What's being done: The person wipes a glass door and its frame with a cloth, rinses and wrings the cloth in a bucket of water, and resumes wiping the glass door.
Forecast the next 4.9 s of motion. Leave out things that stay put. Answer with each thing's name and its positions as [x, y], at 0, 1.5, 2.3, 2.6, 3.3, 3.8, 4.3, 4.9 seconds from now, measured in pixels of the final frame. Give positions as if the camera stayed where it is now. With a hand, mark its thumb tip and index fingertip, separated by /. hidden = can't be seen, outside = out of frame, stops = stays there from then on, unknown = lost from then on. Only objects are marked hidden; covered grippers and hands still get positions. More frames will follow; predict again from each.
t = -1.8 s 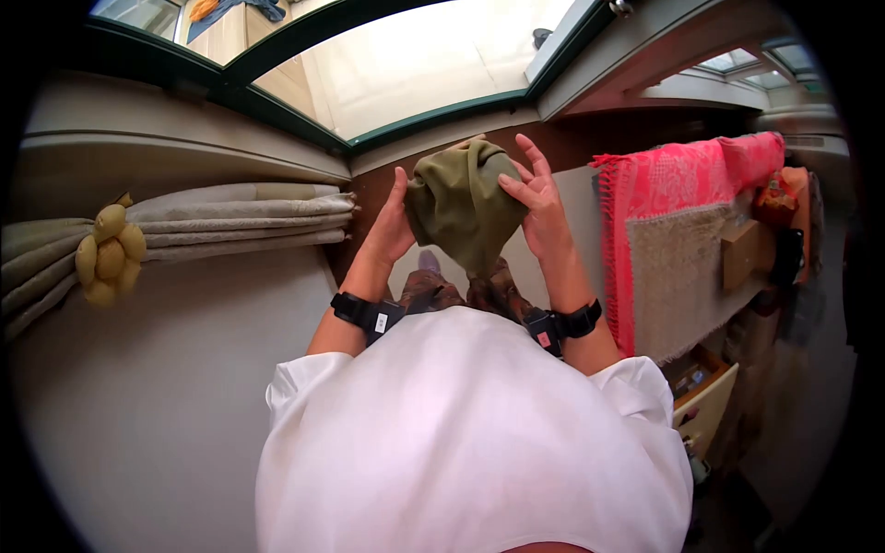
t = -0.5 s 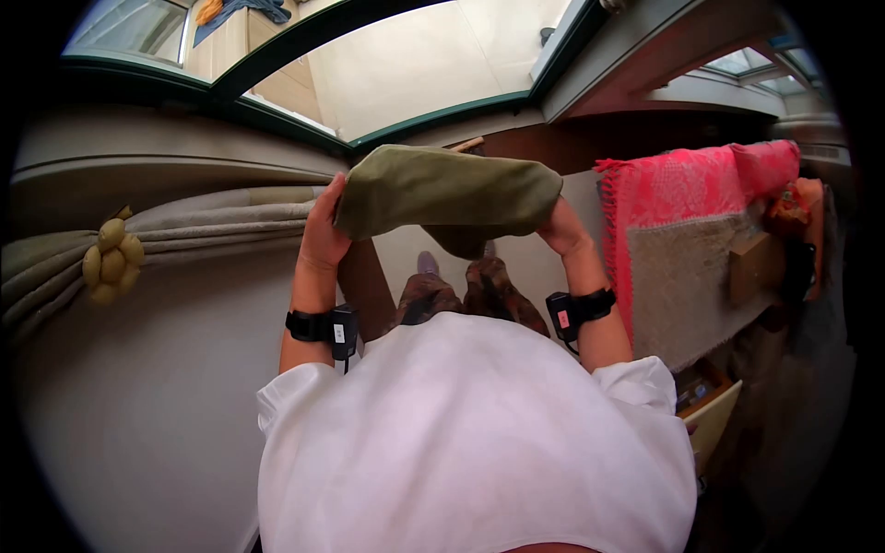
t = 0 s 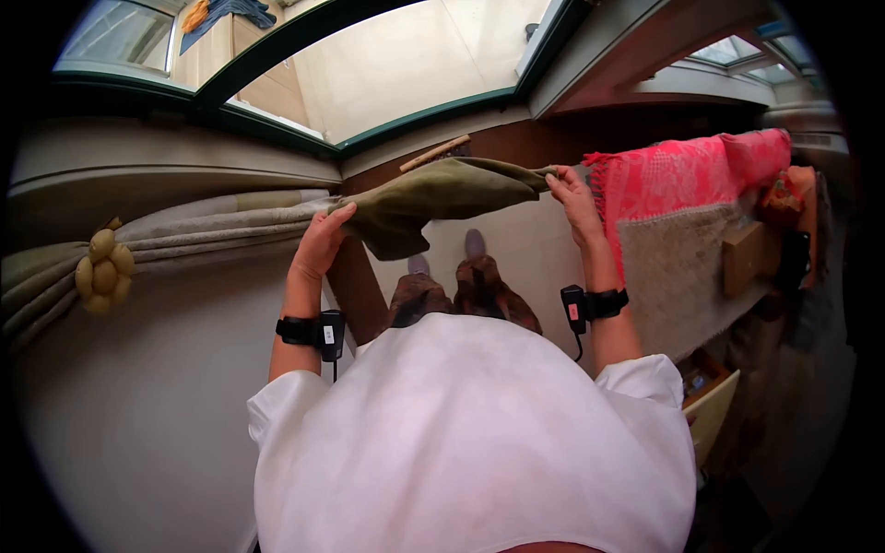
olive green cleaning cloth: [440, 194] [422, 170] [448, 173] [449, 175] [410, 143] [439, 179] [453, 177] [445, 259]
left hand: [350, 205]/[366, 203] [317, 184]/[320, 182] [426, 195]/[420, 187] [417, 203]/[422, 187] [337, 149]/[349, 132] [392, 209]/[385, 174] [405, 203]/[407, 171] [425, 281]/[428, 252]
right hand: [548, 175]/[546, 168] [538, 147]/[537, 139] [473, 181]/[477, 183] [479, 184]/[480, 175] [515, 90]/[501, 97] [491, 171]/[490, 146] [507, 193]/[500, 178] [432, 235]/[425, 228]

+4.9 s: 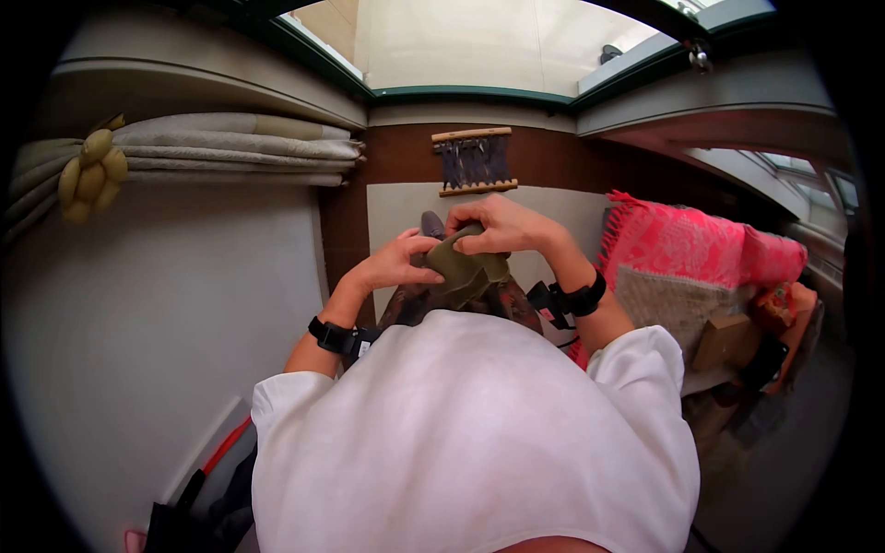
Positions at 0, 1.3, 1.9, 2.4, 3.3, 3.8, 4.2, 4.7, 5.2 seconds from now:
olive green cleaning cloth: [465, 268] [574, 177] [590, 153] [600, 87] hidden hidden hidden hidden hidden
left hand: [436, 281]/[447, 251] [104, 88]/[103, 70] unknown
right hand: [463, 244]/[456, 231] [623, 175]/[581, 133] [636, 142]/[596, 105] [657, 92]/[618, 58] unknown

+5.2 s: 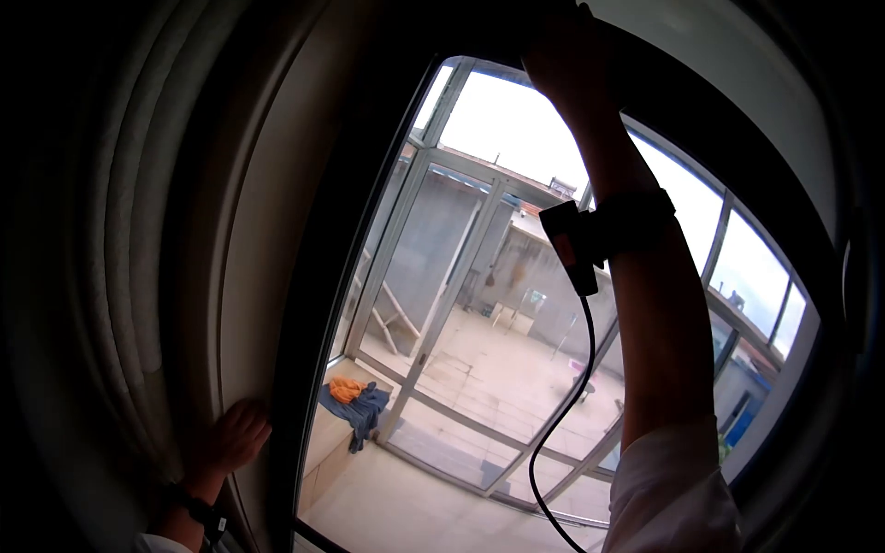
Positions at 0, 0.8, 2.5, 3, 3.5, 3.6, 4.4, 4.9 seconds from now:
olive green cleaning cloth: [564, 25] [448, 11] hidden [267, 229] [250, 420] [253, 457] [390, 519] [439, 504]
right hand: [539, 37]/[543, 6] [437, 31]/[423, 13] unknown

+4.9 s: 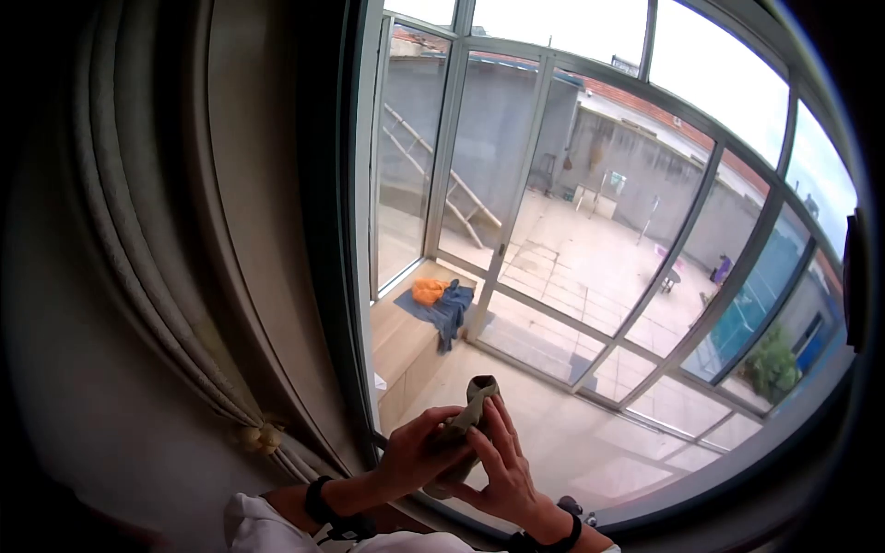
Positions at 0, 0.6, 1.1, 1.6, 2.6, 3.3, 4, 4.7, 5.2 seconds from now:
olive green cleaning cloth: [470, 422] hidden outside hidden [751, 488] hidden [768, 503] [699, 540] [713, 539]
left hand: [463, 445]/[457, 410] [320, 258]/[320, 209] [295, 253]/[319, 209] [308, 253]/[323, 215] [353, 269]/[351, 215] [332, 254]/[339, 214] [343, 265]/[347, 220] [286, 234]/[281, 202] [285, 234]/[301, 208]

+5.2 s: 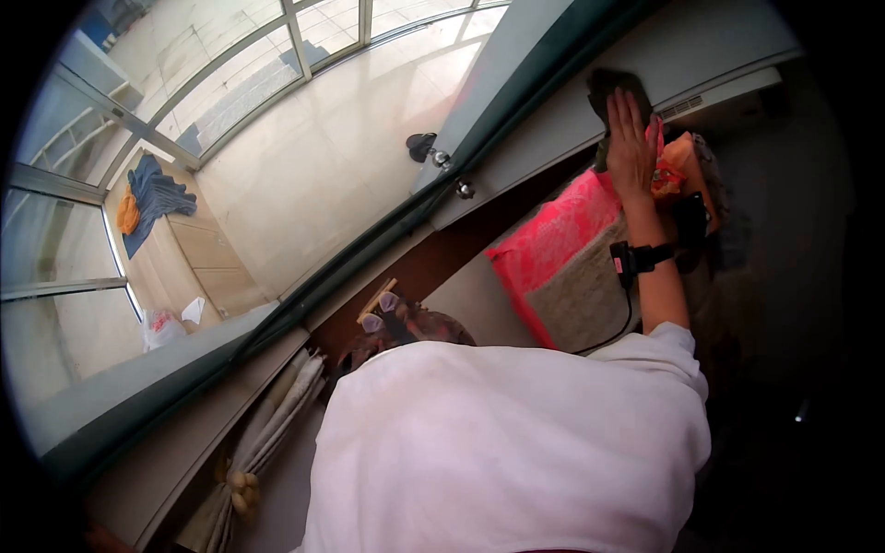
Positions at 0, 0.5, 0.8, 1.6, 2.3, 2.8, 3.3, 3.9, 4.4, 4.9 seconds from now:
olive green cleaning cloth: [617, 105] [542, 143] [505, 192] hidden hidden hidden hidden hidden hidden hidden
right hand: [617, 133]/[608, 98] [544, 162]/[534, 136] [515, 177]/[513, 171] unknown

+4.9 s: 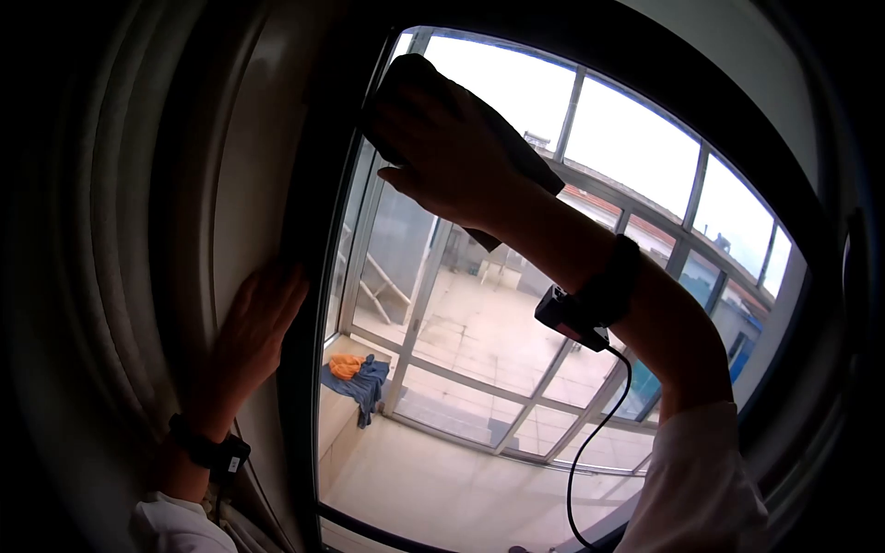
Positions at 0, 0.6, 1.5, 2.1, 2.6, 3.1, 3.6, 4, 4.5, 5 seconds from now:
olive green cleaning cloth: [454, 138] [699, 206] [784, 331] [779, 323] [744, 314] [736, 388] [763, 348] [762, 364] [753, 360] [765, 356]
left hand: [269, 322]/[306, 282] [271, 321]/[308, 281] [292, 329]/[324, 284] [297, 332]/[326, 284] [311, 336]/[336, 293] [312, 333]/[335, 289] [304, 335]/[326, 290] [308, 336]/[335, 288] stops
right hand: [384, 175]/[374, 122] [674, 205]/[689, 152] [791, 299]/[800, 283] [785, 290]/[794, 287] [775, 263]/[787, 239] [726, 382]/[751, 368] [756, 331]/[772, 311] [758, 350]/[772, 330] [748, 350]/[764, 330] [758, 346]/[773, 327]

